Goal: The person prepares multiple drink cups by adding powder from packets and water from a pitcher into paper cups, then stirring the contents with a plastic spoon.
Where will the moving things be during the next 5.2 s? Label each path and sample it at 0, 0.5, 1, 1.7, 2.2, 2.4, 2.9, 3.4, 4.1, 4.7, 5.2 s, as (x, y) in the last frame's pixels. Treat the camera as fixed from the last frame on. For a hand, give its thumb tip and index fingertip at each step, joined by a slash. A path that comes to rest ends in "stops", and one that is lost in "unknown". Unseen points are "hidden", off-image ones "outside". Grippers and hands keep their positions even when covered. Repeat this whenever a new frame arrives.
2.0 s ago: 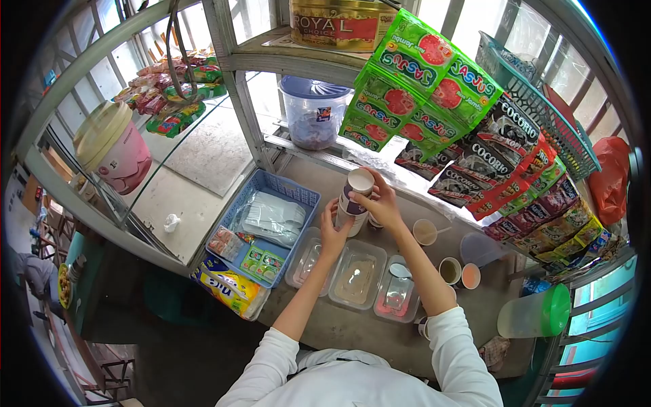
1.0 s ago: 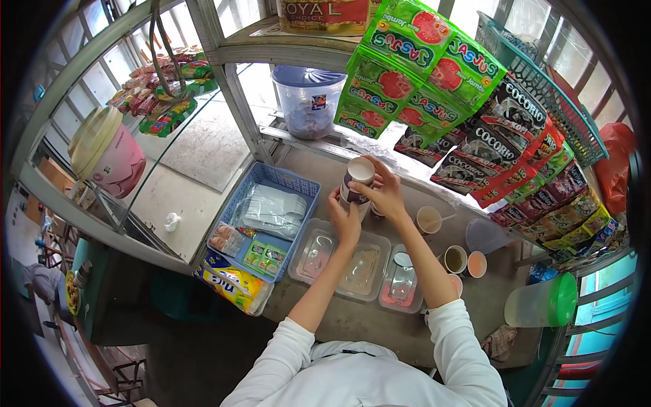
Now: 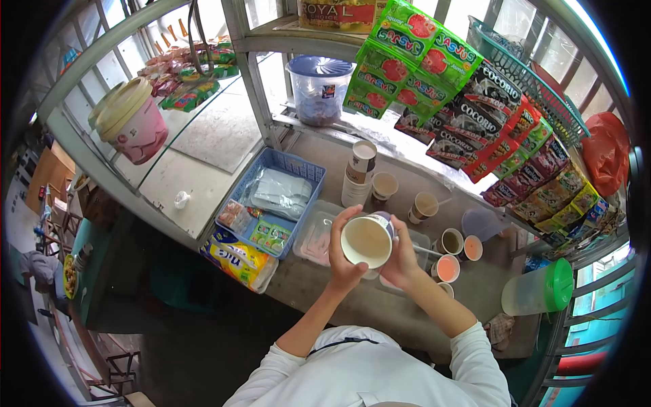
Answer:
purple and white paper cup: (368, 240) (391, 312) (439, 339) (472, 334) (446, 329) (422, 328) (438, 337) (487, 314) (505, 308) (517, 304) (507, 309)
checkered cloth rag: (500, 331) (500, 331) (500, 331) (500, 331) (500, 331) (501, 329) (485, 341) (483, 338) (496, 328) (497, 328) (498, 339)
left hand: (369, 266)/(349, 207) (409, 312)/(383, 295) (452, 333)/(437, 327) (483, 343)/(467, 319) (459, 336)/(437, 314) (431, 331)/(406, 312) (425, 341)/(432, 323) (489, 310)/(480, 305) (506, 297)/(507, 296) (520, 303)/(510, 285) (508, 309)/(506, 294)
right hand: (394, 215)/(364, 221) (416, 287)/(395, 268) (464, 330)/(443, 320) (478, 343)/(472, 329) (468, 342)/(466, 323) (483, 330)/(490, 314) (497, 336)/(494, 329) (493, 337)/(502, 330) (513, 314)/(515, 312) (516, 310)/(517, 308) (511, 331)/(520, 324)

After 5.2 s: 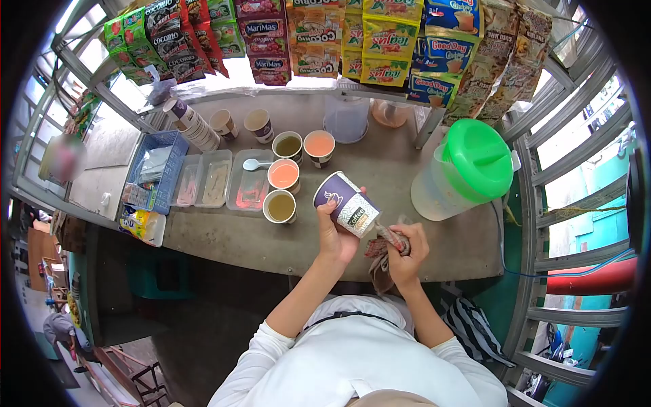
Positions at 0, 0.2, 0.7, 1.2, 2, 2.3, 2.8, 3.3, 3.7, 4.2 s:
purple and white paper cup: (347, 203) (345, 214) (341, 223) (345, 223) (345, 213) (349, 216) (343, 254) (258, 278) (214, 262) (176, 238)
checkered cloth rag: (387, 253) (383, 255) (375, 266) (373, 265) (370, 261) (385, 267) (421, 239) (419, 244) stops
left hand: (333, 201)/(347, 184) (331, 211)/(349, 196) (334, 210)/(332, 206) (338, 211)/(337, 208) (333, 201)/(352, 198) (346, 205)/(332, 201) (367, 258)/(321, 243) (286, 275)/(240, 277) (241, 263)/(199, 262) (198, 239)/(164, 236)
right hand: (388, 239)/(394, 226) (374, 253)/(373, 236) (369, 260)/(373, 243) (360, 267)/(362, 252) (361, 259)/(361, 244) (392, 250)/(388, 237) (389, 260)/(398, 234) (329, 285)/(323, 260) (274, 281)/(268, 259) (215, 261)/(213, 242)

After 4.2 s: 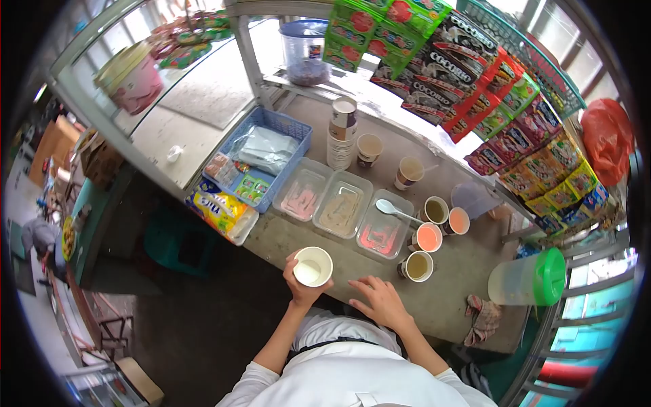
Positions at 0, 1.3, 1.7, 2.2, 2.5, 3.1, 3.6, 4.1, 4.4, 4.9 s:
purple and white paper cup: (311, 268) (310, 256) (310, 262) (297, 250) (267, 225) (274, 229) (269, 225) stops
white plastic spoon: (395, 211) (390, 208) (391, 203) (375, 211) (336, 206) (308, 179) (325, 157) (320, 157) (321, 162) (325, 155)
left hand: (334, 274)/(296, 261) (326, 270)/(290, 249) (327, 275)/(290, 256) (312, 265)/(278, 243) (282, 242)/(251, 216) (284, 251)/(269, 214) (265, 229)/(255, 202) (269, 194)/(267, 179) (270, 192)/(277, 179) (286, 180)/(280, 173)
right hand: (352, 304)/(353, 283) (399, 211)/(401, 207) (401, 211)/(399, 204) (395, 225)/(392, 221) (356, 213)/(350, 211) (317, 190)/(315, 187) (325, 157)/(327, 158) (319, 165)/(319, 160) (322, 168)/(320, 162) (320, 160)/(317, 152)

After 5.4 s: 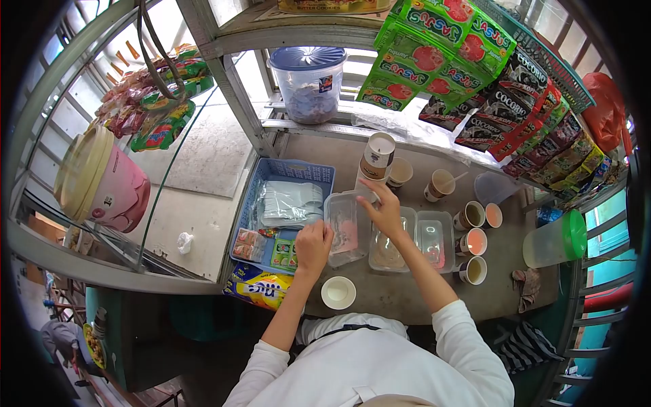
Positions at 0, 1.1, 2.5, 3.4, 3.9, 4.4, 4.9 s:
white plastic spoon: hidden (388, 231) (366, 235) (356, 246) (351, 256) (391, 225) (376, 247)
left hand: (329, 228)/(323, 233) (328, 226)/(320, 233) (327, 214)/(324, 199) (335, 215)/(335, 206) (335, 216)/(335, 205) (334, 215)/(329, 202) (327, 215)/(323, 202)
right hand: (362, 198)/(364, 180) (377, 229)/(377, 219) (375, 261)/(373, 249) (370, 261)/(357, 251) (363, 268)/(354, 262) (414, 236)/(399, 233) (391, 251)/(385, 250)

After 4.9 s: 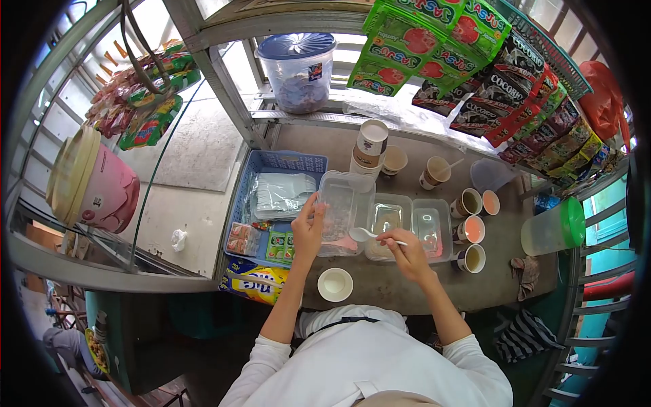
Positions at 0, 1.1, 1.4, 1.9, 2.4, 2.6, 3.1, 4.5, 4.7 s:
white plastic spoon: (371, 237) (355, 280) (358, 270) (360, 248) (359, 264) (351, 281) (361, 249) stops
clear plastic container with pale pink powder: (344, 213) (329, 220) (330, 220) (335, 218) (335, 218) (335, 218) (340, 219) stops
left hand: (320, 205)/(316, 192) (303, 213)/(298, 201) (305, 213)/(301, 200) (310, 212)/(305, 199) (308, 210)/(305, 198) (310, 212)/(305, 198) (314, 212)/(309, 197) stops
right hand: (387, 241)/(381, 239) (379, 280)/(365, 280) (387, 268)/(370, 271) (384, 247)/(369, 249) (392, 257)/(374, 262) (374, 286)/(362, 286) (384, 252)/(372, 253) (386, 250)/(373, 252) (391, 245)/(376, 248)

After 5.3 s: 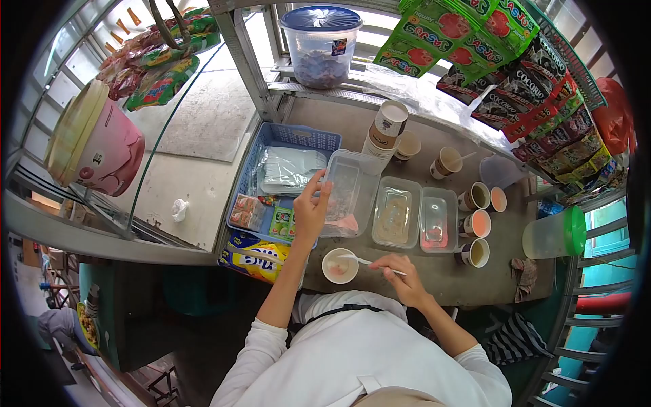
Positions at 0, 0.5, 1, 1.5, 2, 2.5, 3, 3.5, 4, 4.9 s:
purple and white paper cup: (340, 266) (340, 266) (340, 266) (340, 266) (340, 266) (340, 266) (340, 266) (340, 266) (340, 266) (408, 294)
white plastic spoon: (364, 261) (388, 227) (404, 227) (396, 228) (373, 230) (377, 228) (376, 227) (377, 228) (366, 265) (439, 304)
left hand: (328, 185)/(322, 170) (336, 187)/(330, 173) (345, 185)/(340, 185) (345, 185)/(339, 183) (342, 184)/(343, 163) (341, 179)/(343, 161) (340, 177)/(347, 160) (341, 185)/(349, 165) (343, 293)/(322, 276) (412, 310)/(405, 281)
right hand: (385, 269)/(373, 266) (416, 232)/(399, 231) (430, 232)/(414, 230) (420, 232)/(404, 231) (385, 231)/(378, 232) (395, 227)/(382, 229) (398, 226)/(384, 227) (404, 226)/(388, 228) (383, 276)/(373, 269) (450, 316)/(444, 312)

